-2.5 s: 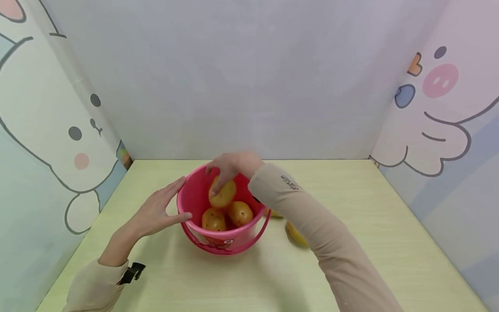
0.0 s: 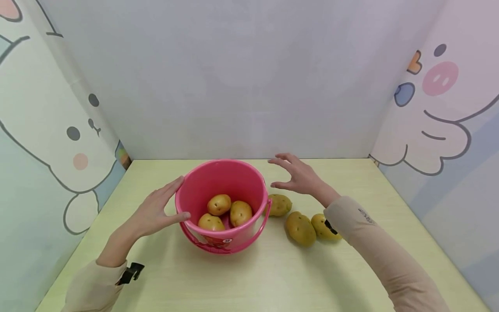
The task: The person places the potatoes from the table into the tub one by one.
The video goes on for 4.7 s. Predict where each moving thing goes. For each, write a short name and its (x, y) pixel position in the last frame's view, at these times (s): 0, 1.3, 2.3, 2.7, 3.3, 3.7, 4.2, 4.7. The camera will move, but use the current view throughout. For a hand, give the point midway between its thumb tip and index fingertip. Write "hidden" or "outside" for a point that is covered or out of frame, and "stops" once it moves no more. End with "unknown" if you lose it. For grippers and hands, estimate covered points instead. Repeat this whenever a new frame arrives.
yellow potato: (279, 205) (279, 205) (277, 207) (277, 203) (281, 198) (285, 196) (288, 194) (292, 191)
right hand: (271, 175) (267, 208) (268, 211) (270, 207) (278, 201) (283, 200) (287, 200) (291, 197)

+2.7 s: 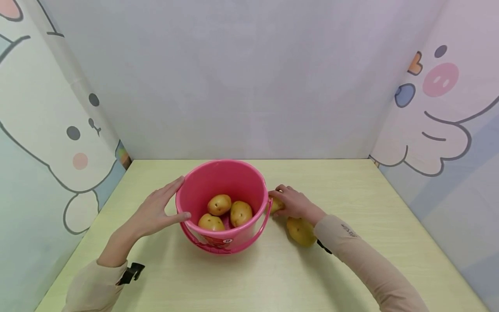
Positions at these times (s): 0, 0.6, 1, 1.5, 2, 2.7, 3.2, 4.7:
yellow potato: (278, 204) (282, 198) (286, 196) (290, 195) (294, 192) (299, 182) (294, 173) (242, 173)
right hand: (270, 207) (279, 202) (283, 201) (287, 200) (292, 198) (297, 187) (291, 180) (239, 180)

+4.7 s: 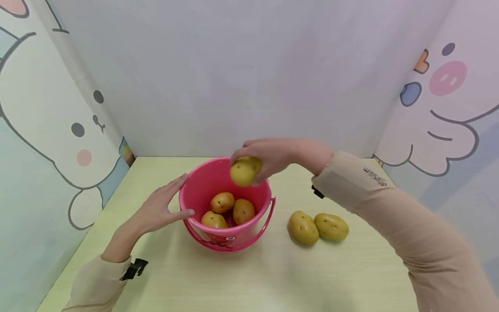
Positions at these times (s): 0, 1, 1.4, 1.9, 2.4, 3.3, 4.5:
yellow potato: (246, 171) (228, 176) (224, 179) (223, 188) (233, 210) stops
right hand: (242, 178) (221, 184) (215, 185) (211, 186) (218, 181) (236, 175) (281, 180)

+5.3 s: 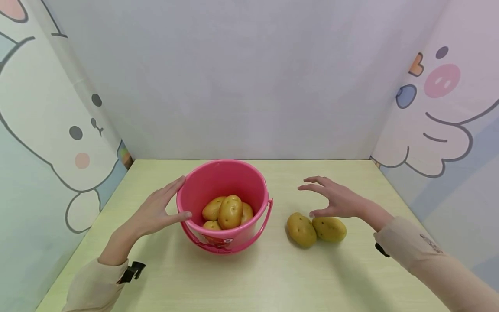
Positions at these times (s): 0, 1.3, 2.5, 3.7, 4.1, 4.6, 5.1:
yellow potato: (329, 229) (329, 229) (328, 227) (326, 216) (323, 215) (318, 211) (312, 203)
right hand: (307, 204) (322, 232) (324, 229) (323, 220) (318, 220) (314, 217) (308, 209)

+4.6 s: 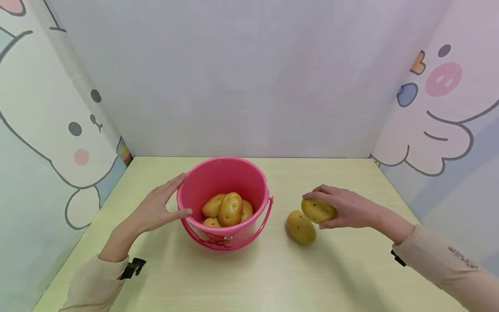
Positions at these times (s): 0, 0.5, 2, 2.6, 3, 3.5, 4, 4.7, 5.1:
yellow potato: (319, 209) (314, 201) (286, 174) (262, 168) (246, 166) (235, 167) (230, 168) (223, 171) (220, 174)
right hand: (314, 215) (309, 207) (280, 181) (255, 176) (239, 174) (226, 173) (218, 172) (209, 176) (207, 179)

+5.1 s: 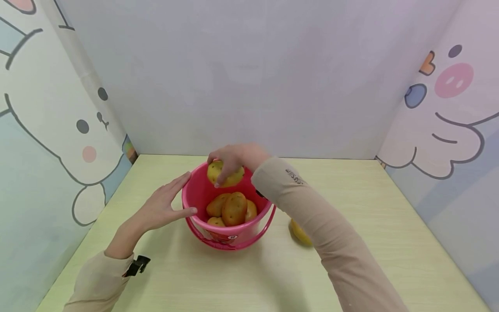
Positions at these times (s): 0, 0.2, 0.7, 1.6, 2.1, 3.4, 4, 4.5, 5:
yellow potato: (225, 173) (227, 174) (213, 210) stops
right hand: (212, 178) (213, 179) (223, 172) (244, 170) (257, 172) (288, 204) (297, 232) (299, 239) (299, 240)

